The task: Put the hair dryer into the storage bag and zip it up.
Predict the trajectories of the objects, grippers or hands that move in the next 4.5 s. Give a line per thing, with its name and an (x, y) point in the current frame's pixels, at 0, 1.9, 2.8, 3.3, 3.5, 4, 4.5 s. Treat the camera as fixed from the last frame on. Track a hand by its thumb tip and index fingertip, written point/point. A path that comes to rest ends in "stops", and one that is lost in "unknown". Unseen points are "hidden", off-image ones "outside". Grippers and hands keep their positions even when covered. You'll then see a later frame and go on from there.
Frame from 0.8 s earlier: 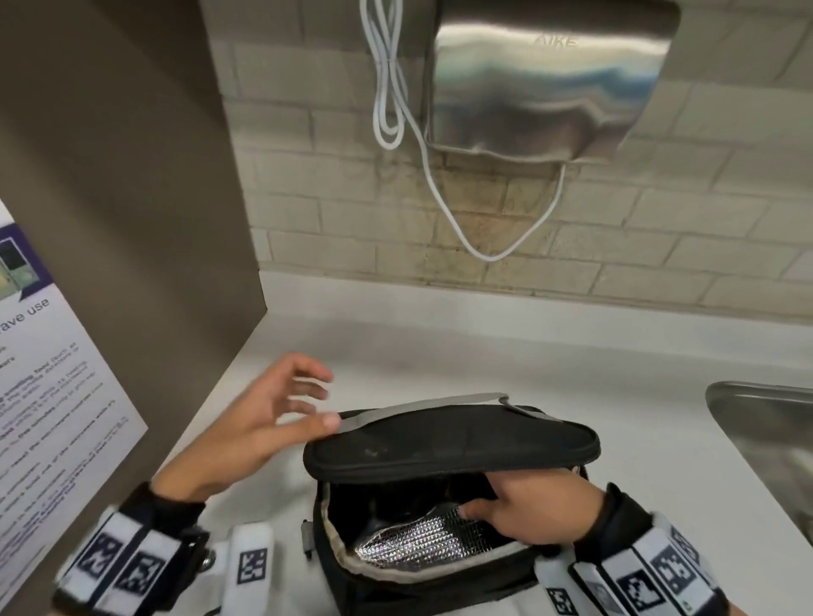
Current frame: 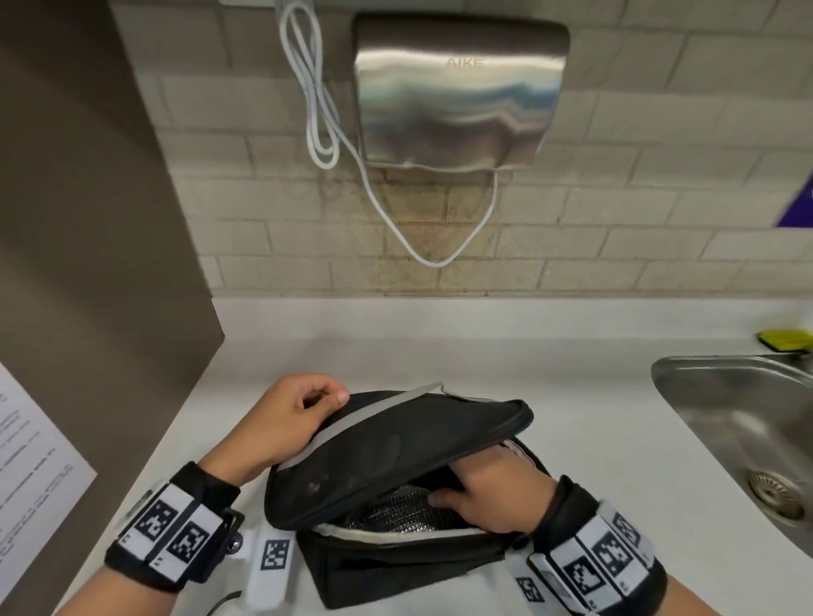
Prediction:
black storage bag with gray strap: (404, 495) (396, 459) (396, 451) (407, 451) (405, 453) (460, 491) (418, 471)
left hand: (347, 391)/(354, 407) (520, 345)/(510, 348) (480, 389)/(466, 392) (477, 381)/(463, 387) (477, 384)/(464, 389) (605, 380)/(580, 380) (559, 505)/(551, 518)
right hand: (428, 497)/(418, 437) (492, 428)/(481, 402) (497, 405)/(488, 406) (552, 496)/(544, 477) (556, 498)/(536, 488) (542, 501)/(556, 509) (550, 516)/(556, 526)

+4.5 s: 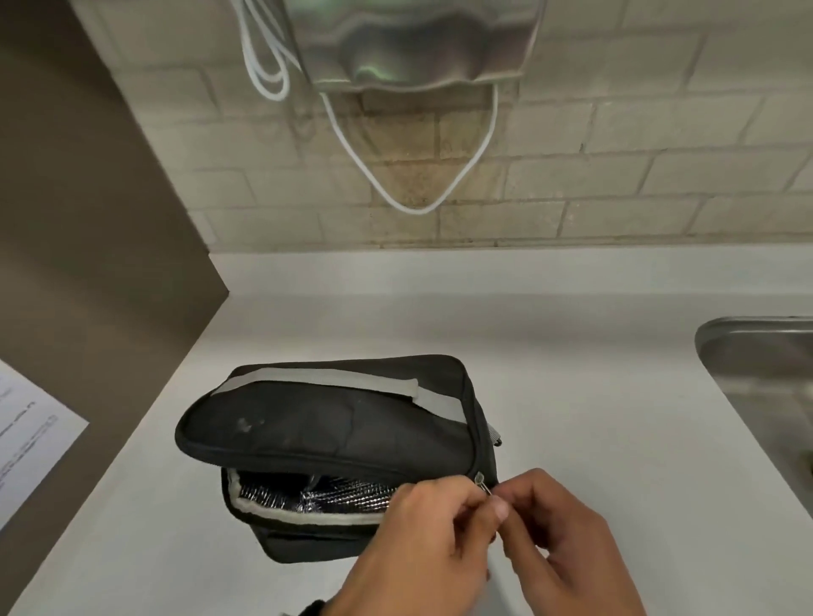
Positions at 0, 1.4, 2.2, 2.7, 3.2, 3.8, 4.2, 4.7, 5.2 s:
black storage bag with gray strap: (346, 451) (354, 469) (334, 458) (321, 456) (327, 471) (286, 489) (382, 482) (297, 420) (256, 349)
left hand: (503, 501)/(496, 512) (276, 556)/(284, 564) (170, 508)/(180, 516) (204, 509)/(205, 516) (214, 451)/(216, 453) (225, 513)/(213, 483) unknown
right hand: (489, 512)/(493, 525) (465, 501)/(473, 476) (336, 505)/(349, 503) (252, 496)/(266, 487) (268, 532)/(269, 531) (298, 533)/(314, 501) (457, 557)/(463, 480) (373, 467)/(375, 429) (310, 352)/(326, 349)

